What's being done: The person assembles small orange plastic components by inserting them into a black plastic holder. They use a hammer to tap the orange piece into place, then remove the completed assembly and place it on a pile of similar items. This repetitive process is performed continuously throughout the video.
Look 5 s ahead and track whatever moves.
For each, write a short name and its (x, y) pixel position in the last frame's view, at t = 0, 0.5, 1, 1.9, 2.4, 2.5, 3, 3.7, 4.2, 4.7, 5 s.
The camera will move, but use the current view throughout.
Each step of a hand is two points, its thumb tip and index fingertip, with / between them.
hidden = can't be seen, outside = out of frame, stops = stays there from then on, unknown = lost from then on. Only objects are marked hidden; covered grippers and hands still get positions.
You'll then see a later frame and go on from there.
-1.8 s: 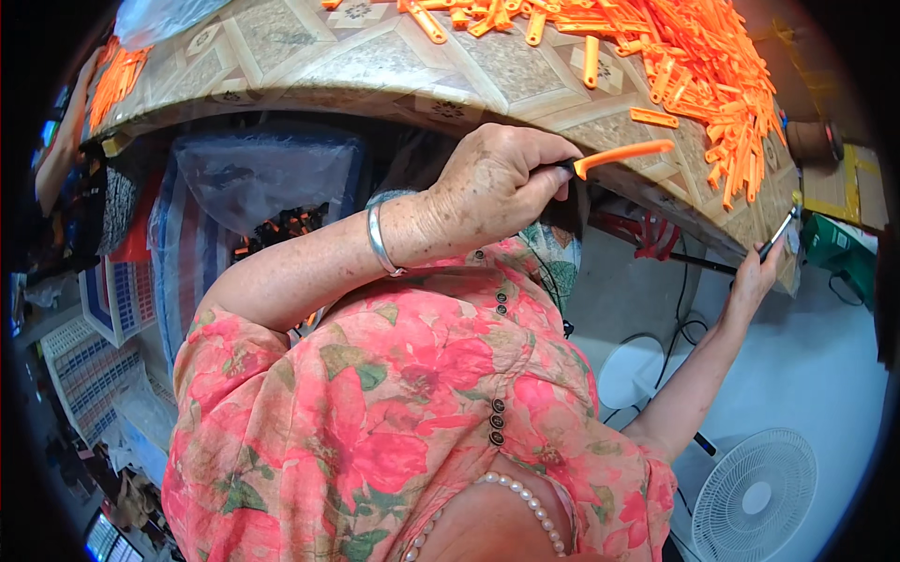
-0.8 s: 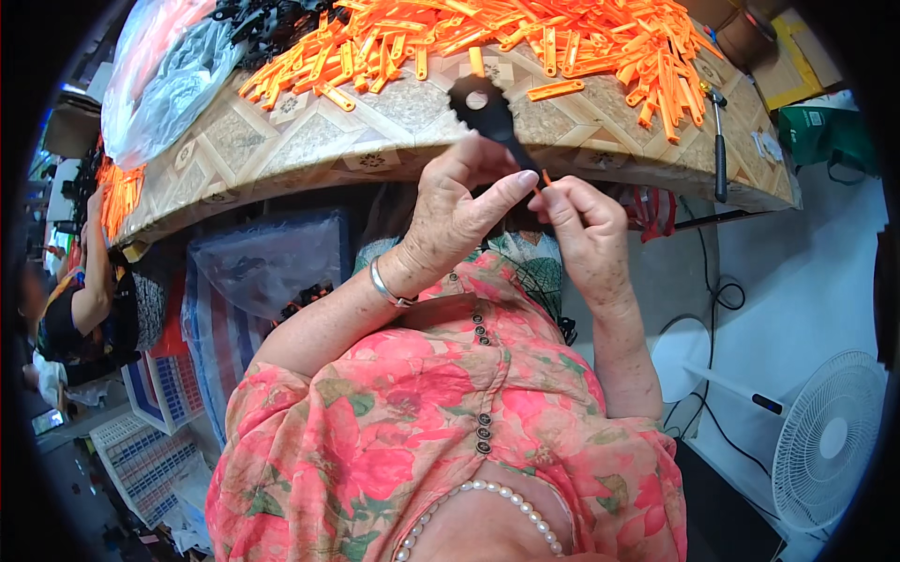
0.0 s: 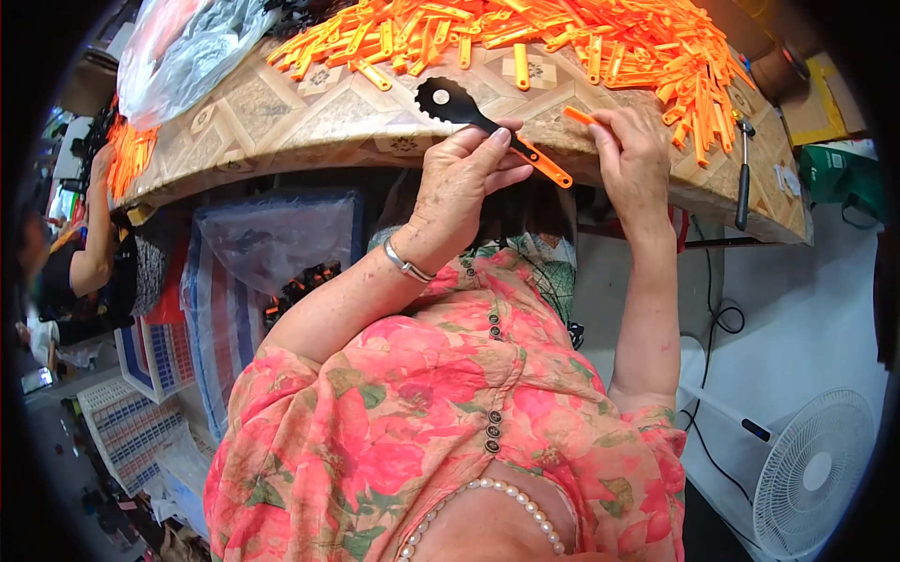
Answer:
small hammer with black grip: (744, 170) (744, 170) (744, 170) (744, 170) (744, 170) (744, 170) (744, 170) (744, 170) (751, 149) (570, 171) (601, 146)
black pasta spoon with orange handle: (492, 129) (514, 137) (524, 141) (528, 144) (532, 146) (533, 146) (537, 153) (545, 201) (510, 160) (510, 152) (509, 150)
orange plastic handle half: (586, 119) (558, 166) (570, 172) (569, 178) (582, 194) (582, 195) (578, 206) (581, 172) (528, 124) (526, 118) (523, 115)
left hand: (501, 130)/(517, 133) (530, 144)/(545, 139) (537, 154)/(553, 144) (544, 158)/(558, 153) (553, 165)/(562, 149) (553, 166)/(562, 150) (557, 182)/(572, 166) (549, 203)/(568, 204) (516, 163)/(533, 159) (517, 155)/(532, 157) (514, 153)/(530, 158)
right hand: (594, 129)/(594, 113) (563, 182)/(563, 151) (575, 185)/(581, 154) (569, 191)/(577, 163) (567, 194)/(574, 185) (568, 193)/(574, 190) (567, 202)/(572, 204) (673, 170)/(684, 139) (729, 184)/(743, 163) (585, 217)/(584, 166) (601, 206)/(603, 155)

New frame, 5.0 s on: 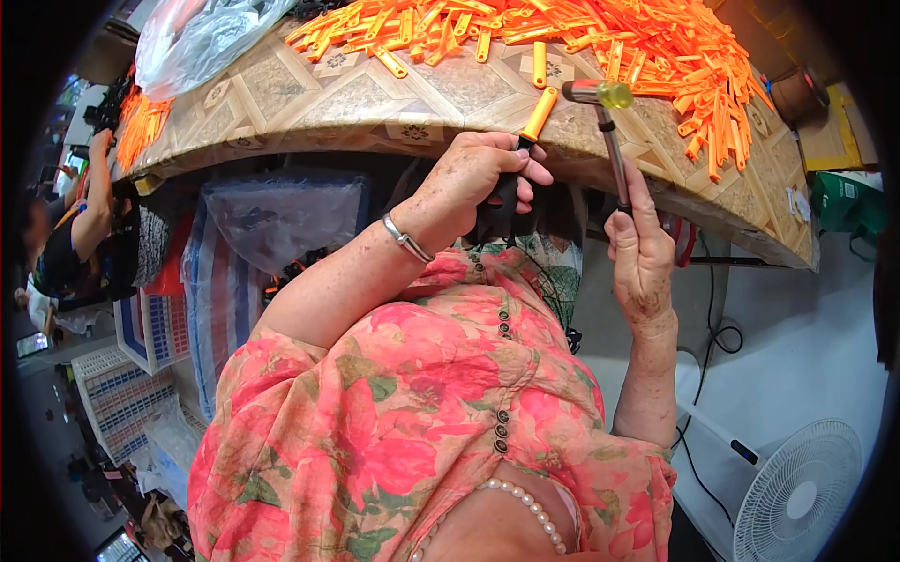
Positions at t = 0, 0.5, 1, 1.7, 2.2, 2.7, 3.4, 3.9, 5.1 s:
small hammer with black grip: (615, 152) (601, 139) (570, 173) (557, 169) (584, 154) (556, 170) (539, 164) (567, 152) (767, 185)
black pasta spoon with orange handle: (522, 148) (520, 145) (517, 145) (512, 146) (511, 147) (505, 144) (503, 144) (499, 143) (534, 169)
orange plastic handle half: (539, 114) (537, 112) (535, 110) (526, 110) (522, 111) (514, 106) (512, 106) (507, 105) (560, 122)
left hand: (526, 151)/(542, 158) (525, 150)/(538, 156) (521, 149)/(538, 155) (516, 146)/(533, 157) (517, 148)/(531, 156) (514, 146)/(531, 154) (509, 146)/(527, 155) (505, 142)/(522, 150) (542, 168)/(564, 165)
right hand: (609, 211)/(615, 160) (604, 190)/(613, 135) (589, 224)/(589, 172) (584, 215)/(587, 159) (597, 216)/(604, 157) (577, 225)/(575, 168) (564, 215)/(560, 162) (571, 213)/(573, 155) (754, 202)/(769, 189)

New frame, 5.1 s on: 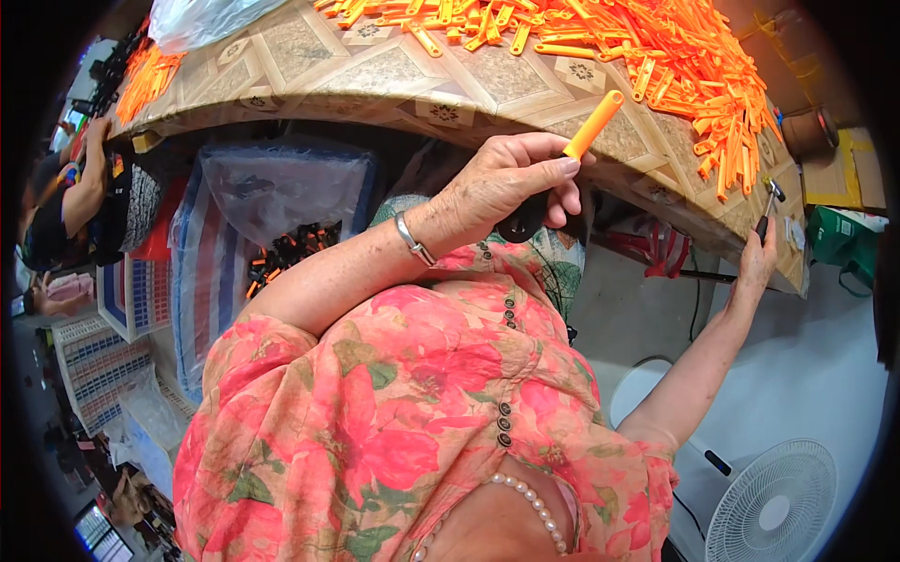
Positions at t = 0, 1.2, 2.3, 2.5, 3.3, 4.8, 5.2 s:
small hammer with black grip: (768, 211) (757, 191) stops
black pasta spoon head: hidden hidden hidden hidden outside (556, 57) (554, 164)
orange plastic handle half: hidden hidden hidden hidden (583, 59) (598, 133) (603, 212)
left hand: (573, 166)/(590, 166) (254, 228)/(237, 221) outside outside outside (553, 79)/(592, 70) (564, 176)/(589, 160)
right hand: (753, 224)/(769, 214) (738, 198)/(757, 192) (653, 144)/(654, 112) (600, 101)/(598, 65) (583, 61)/(577, 48) (604, 136)/(595, 128) (611, 213)/(604, 211)

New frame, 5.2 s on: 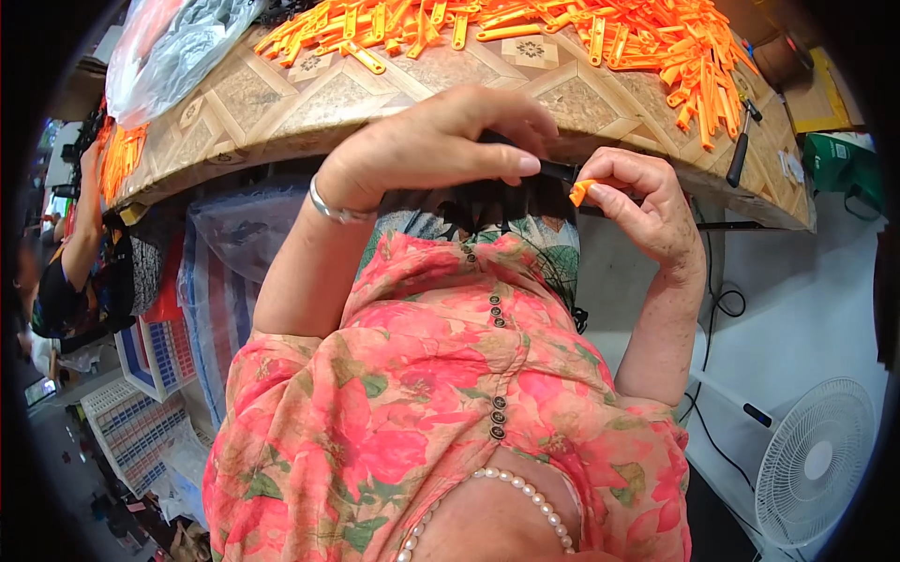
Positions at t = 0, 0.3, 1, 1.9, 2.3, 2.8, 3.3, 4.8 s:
black pasta spoon head: (517, 155) (529, 184) (525, 194) (531, 198) hidden hidden hidden (496, 235)
orange plastic handle half: (582, 191) (593, 184) (572, 196) (573, 198) (568, 200) (565, 199) (595, 216) (604, 207)
left hand: (529, 165)/(554, 141) (559, 199)/(569, 195) (548, 199)/(553, 202) (543, 199)/(543, 201) (541, 199)/(544, 195) (555, 213)/(535, 194) (544, 213)/(542, 196) (521, 142)/(555, 228)
right hand: (590, 191)/(583, 190) (589, 186)/(580, 180) (577, 206)/(566, 179) (577, 205)/(572, 180) (571, 207)/(566, 183) (569, 209)/(563, 185) (575, 218)/(576, 204) (586, 209)/(582, 214)

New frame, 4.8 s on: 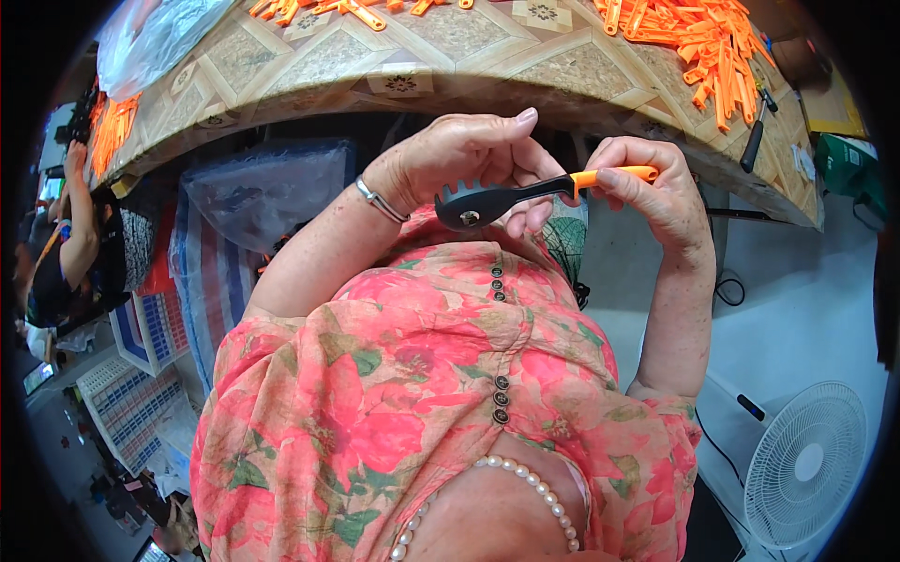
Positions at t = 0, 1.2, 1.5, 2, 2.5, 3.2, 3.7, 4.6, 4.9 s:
black pasta spoon head: (499, 201) (487, 178) (484, 173) (475, 144) (479, 145) (469, 148) (471, 157) (473, 187) (474, 197)
orange plastic handle half: (616, 177) (572, 125) (561, 115) (517, 56) (523, 61) (509, 54) (510, 65) (565, 125) (569, 150)
orange plastic handle half: outside outside outside outside outside outside (563, 25) (557, 147) (555, 162)
left hand: (529, 103)/(563, 196) (523, 195)/(529, 185) (527, 142)/(543, 134) (496, 98)/(506, 85) (505, 100)/(512, 88) (496, 96)/(506, 84) (498, 104)/(508, 93) (534, 152)/(535, 149) (536, 161)/(536, 164)
right hand: (597, 178)/(591, 182) (545, 193)/(553, 194) (618, 75)/(614, 67) (630, 36)/(631, 28) (594, 20)/outside (514, 11)/(522, 1) (568, 39)/(579, 28) (568, 154)/(556, 128) (561, 177)/(554, 144)

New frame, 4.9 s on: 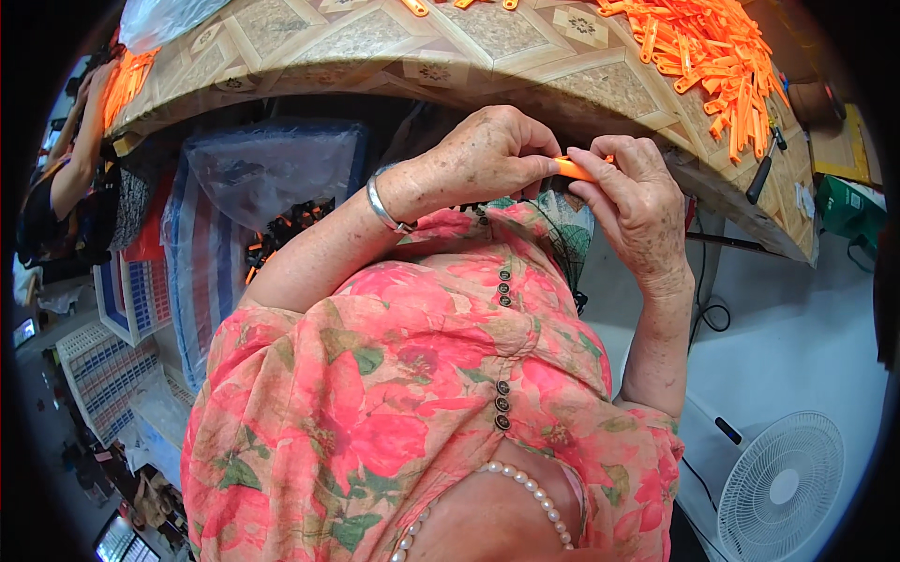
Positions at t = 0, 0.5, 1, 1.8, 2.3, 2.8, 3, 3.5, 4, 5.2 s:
small hammer with black grip: (766, 163) (766, 163) (766, 163) (766, 163) (766, 163) (766, 163) (770, 155) (738, 135) (584, 109) (582, 120)
black pasta spoon head: (492, 194) (491, 193) (489, 199) (487, 201) (486, 202) (511, 177) (503, 157) (509, 141) stops
orange plastic handle half: (591, 160) (576, 169) (573, 180) (592, 203) (586, 200) (594, 124) (565, 83) (549, 58) (552, 54) (544, 55)
orange plastic handle half: (579, 170) (581, 178) (573, 184) (593, 205) (590, 204) (605, 124) (573, 84) (554, 57) (558, 53) (550, 54)
left hand: (558, 166)/(556, 170) (546, 189)/(556, 183) (547, 194)/(553, 185) (550, 198)/(555, 185) (572, 205)/(582, 186) (554, 151)/(572, 158) (536, 119)/(554, 120) (532, 96)/(550, 104) (534, 95)/(550, 104) (527, 91)/(545, 101)
right hand: (581, 186)/(580, 152) (591, 187)/(589, 159) (578, 192)/(574, 165) (573, 210)/(577, 198) (592, 210)/(593, 192) (672, 152)/(681, 121) (759, 155)/(777, 149) (722, 175)/(732, 145) (604, 172)/(602, 117) (593, 180)/(602, 122)

